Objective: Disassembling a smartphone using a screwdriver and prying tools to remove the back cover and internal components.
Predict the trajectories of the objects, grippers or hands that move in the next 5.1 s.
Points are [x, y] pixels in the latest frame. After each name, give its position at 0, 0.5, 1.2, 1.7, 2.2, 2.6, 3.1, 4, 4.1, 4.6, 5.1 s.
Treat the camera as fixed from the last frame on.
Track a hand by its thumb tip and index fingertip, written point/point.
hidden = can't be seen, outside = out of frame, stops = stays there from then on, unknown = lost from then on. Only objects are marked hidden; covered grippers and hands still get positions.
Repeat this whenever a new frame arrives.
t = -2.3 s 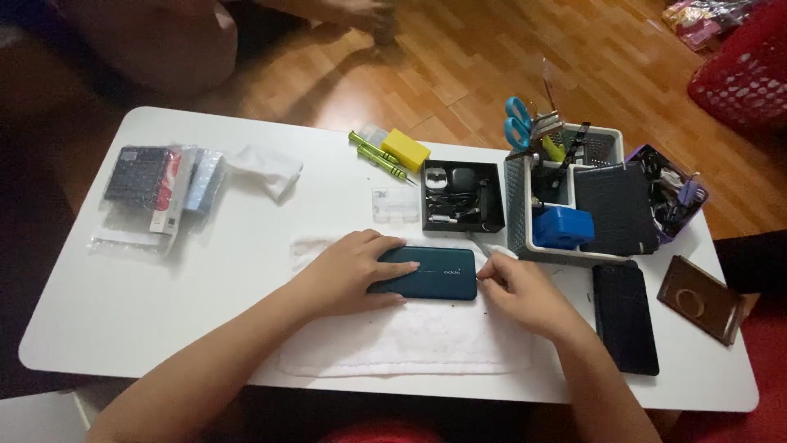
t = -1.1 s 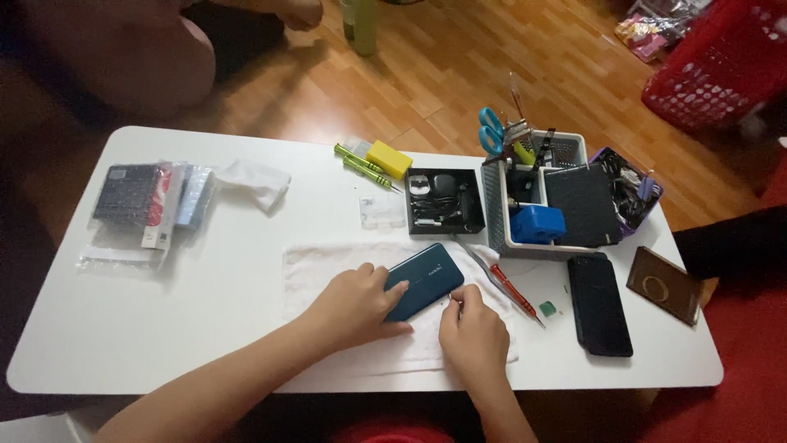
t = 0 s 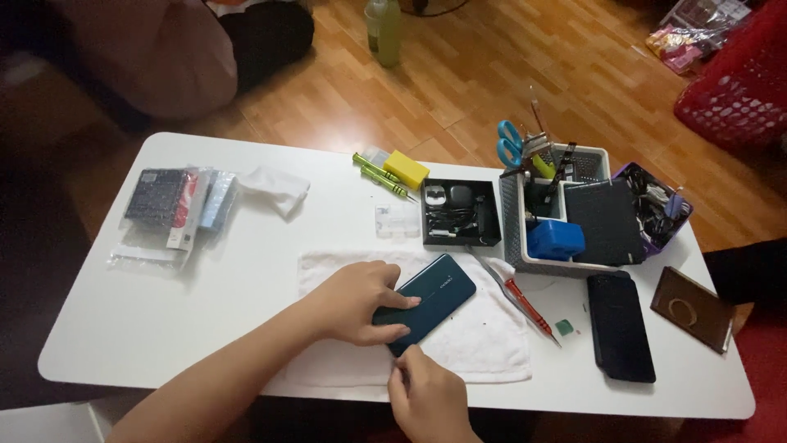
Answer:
thin metal prying tool: [396, 361] [437, 319] [423, 283] [370, 272] [422, 281] [416, 271] [408, 257] [350, 258] [349, 259] [349, 261] [359, 256]
left hand: [405, 331]/[417, 307] [427, 341]/[417, 298] [415, 348]/[408, 319] [437, 340]/[406, 333] [440, 344]/[410, 323] [440, 342]/[414, 316] [440, 338]/[423, 310] [437, 336]/[421, 312] [436, 334]/[421, 314] [437, 331]/[418, 317] [438, 336]/[421, 311]
right hand: [397, 373]/[401, 371] [438, 328]/[440, 331] [431, 283]/[429, 282] [376, 272]/[374, 273] [427, 280]/[425, 284] [477, 290]/[465, 294] [395, 270]/[398, 272] [332, 245]/[336, 251] [331, 241]/[335, 246] [331, 246]/[333, 253] [344, 237]/[345, 243]

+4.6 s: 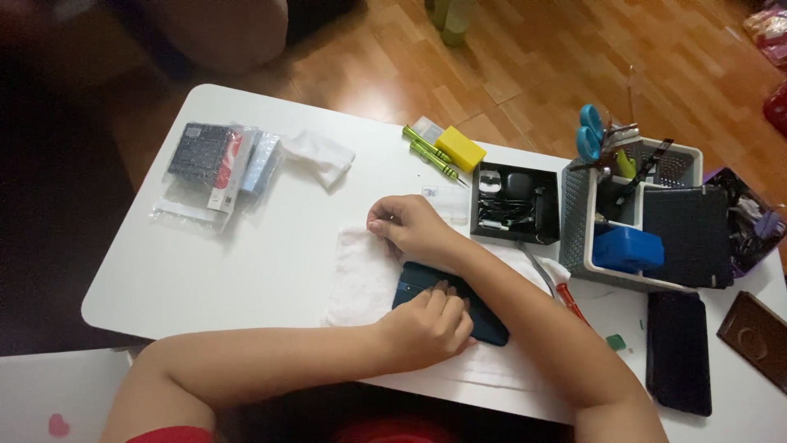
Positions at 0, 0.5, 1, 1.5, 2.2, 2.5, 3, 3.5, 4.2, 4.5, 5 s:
teal phone back cover: [451, 304] [450, 303] [456, 308] [457, 307] [457, 235] [391, 161] [368, 180] stops
thin metal prying tool: [393, 245] [403, 240] [444, 248] [491, 257] hidden hidden hidden hidden [519, 260] stops
left hand: [477, 329]/[457, 311] [477, 334]/[461, 305] [465, 333]/[463, 297] [467, 340]/[470, 296] [459, 278]/[460, 231] [402, 187]/[387, 128] [412, 203]/[406, 162] [457, 335]/[472, 293] [467, 333]/[476, 289] [465, 333]/[475, 291] [465, 343]/[478, 291]
right hand: [373, 225]/[375, 233] [386, 215]/[387, 222] [470, 167]/[459, 174] [509, 256]/[496, 247] [505, 256]/[502, 261] [495, 252]/[486, 249] [495, 255]/[490, 254] [499, 251]/[483, 238] [609, 230]/[601, 216] [549, 297]/[554, 284] [532, 279]/[541, 262]

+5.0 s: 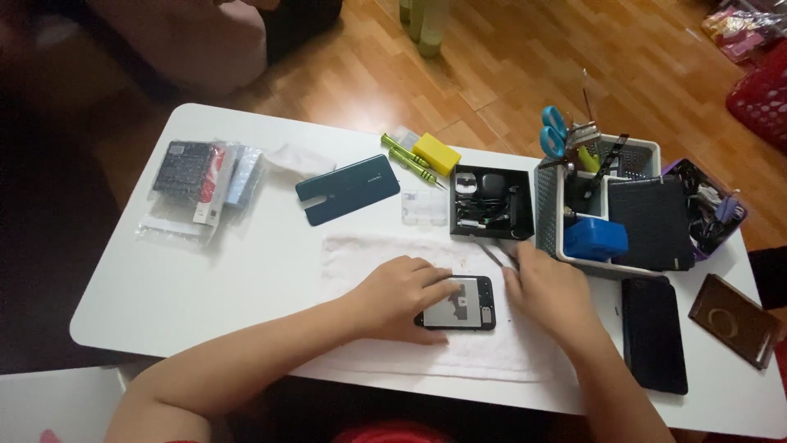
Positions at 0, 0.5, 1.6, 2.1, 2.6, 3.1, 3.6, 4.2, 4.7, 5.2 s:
red precision screwdriver: [560, 307] [560, 307] [560, 307] [560, 307] [556, 308] [541, 269] [527, 261] [515, 268] [516, 268] [506, 271]
left hand: [447, 338]/[456, 287] [443, 334]/[457, 285] [423, 198]/[430, 197] [429, 221]/[436, 217] [431, 221]/[436, 216] [469, 333]/[480, 298] [463, 332]/[474, 308] [466, 326]/[476, 300] [495, 282]/[500, 275] [507, 283]/[511, 277]
right hand: [508, 273]/[517, 257] [455, 332]/[455, 269] [490, 287]/[486, 260] [626, 248]/[608, 247] [551, 316]/[559, 317] [524, 267]/[513, 273] [518, 258]/[506, 265] [496, 270]/[499, 273] [496, 266]/[511, 285] [503, 257]/[515, 264]

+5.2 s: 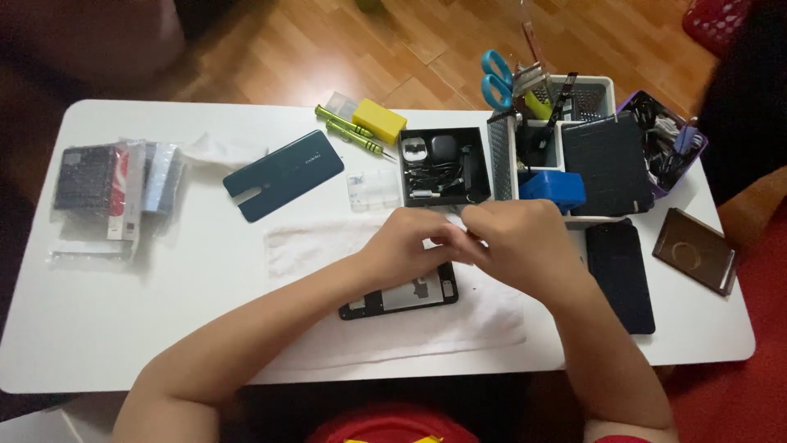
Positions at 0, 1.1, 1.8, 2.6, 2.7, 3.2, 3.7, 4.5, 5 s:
left hand: [465, 256]/[468, 249] [464, 259]/[460, 243] [457, 252]/[458, 253] [455, 246]/[458, 253] [455, 248]/[458, 252] [445, 246]/[474, 222] [451, 247]/[467, 232] [459, 262]/[461, 226] [455, 254]/[454, 240]
right hand: [456, 229]/[469, 234] [443, 231]/[455, 234] [453, 234]/[451, 231] [454, 242]/[452, 231] [452, 242]/[450, 230] [445, 227]/[453, 235] [444, 227]/[455, 230] [444, 226]/[445, 212] [453, 223]/[448, 196]

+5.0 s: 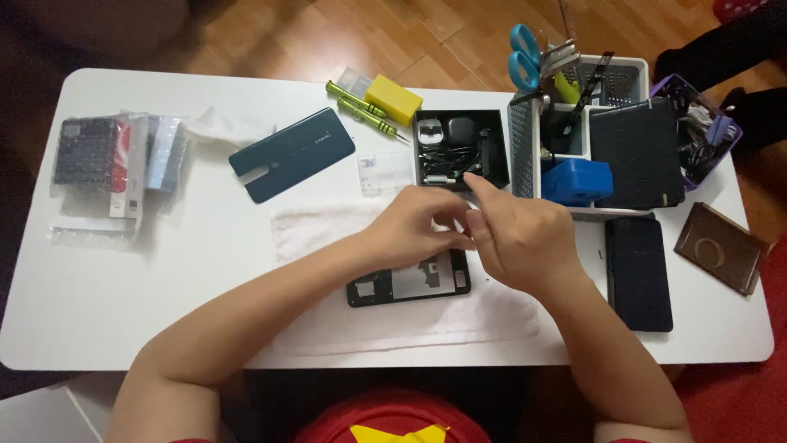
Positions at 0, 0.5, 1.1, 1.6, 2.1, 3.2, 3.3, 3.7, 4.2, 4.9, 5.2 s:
red precision screwdriver: [469, 233] [468, 233] [468, 233] [466, 234] [467, 234] [469, 219] [470, 221] [475, 217] hidden hidden hidden
left hand: [471, 243]/[471, 227] [473, 239]/[479, 223] [466, 244]/[471, 234] [473, 246]/[467, 216] [473, 248]/[462, 224] [471, 236]/[472, 231] [469, 241]/[466, 224] [469, 239]/[463, 214] [468, 242]/[476, 237] [471, 245]/[472, 243] [474, 248]/[467, 242]
right hand: [473, 210]/[467, 182] [467, 211]/[469, 180] [468, 210]/[469, 179] [464, 214]/[467, 179] [465, 215]/[464, 181] [466, 212]/[464, 175] [467, 214]/[466, 180] [462, 212]/[461, 182] [467, 215]/[468, 219] [472, 212]/[474, 229] [472, 213]/[474, 227]

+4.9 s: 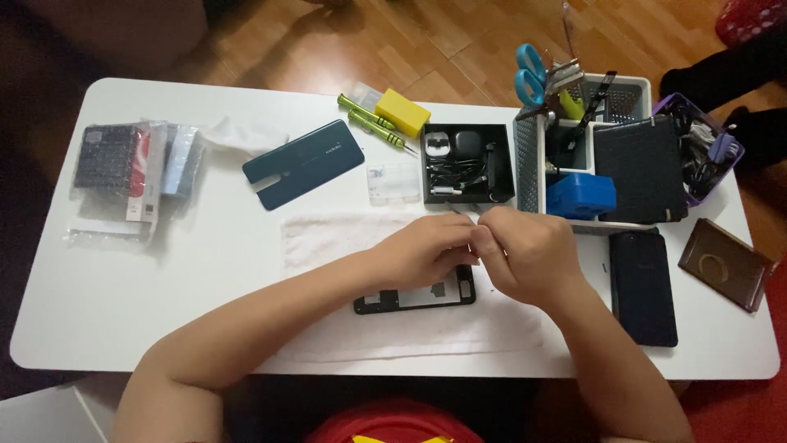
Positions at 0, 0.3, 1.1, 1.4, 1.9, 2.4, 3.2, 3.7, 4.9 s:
left hand: [477, 257]/[478, 254] [480, 259]/[473, 253] [482, 265]/[477, 254] [480, 267]/[476, 255] [479, 262]/[484, 248] [479, 264]/[472, 243] [473, 262]/[473, 255] [471, 275]/[472, 248] [472, 284]/[462, 237]
right hand: [478, 224]/[480, 240] [479, 225]/[480, 239] [482, 235]/[470, 212] [479, 235]/[464, 206] [475, 236]/[465, 208] [477, 235]/[464, 206] [473, 236]/[462, 208] [475, 239]/[457, 209] [498, 256]/[487, 236]

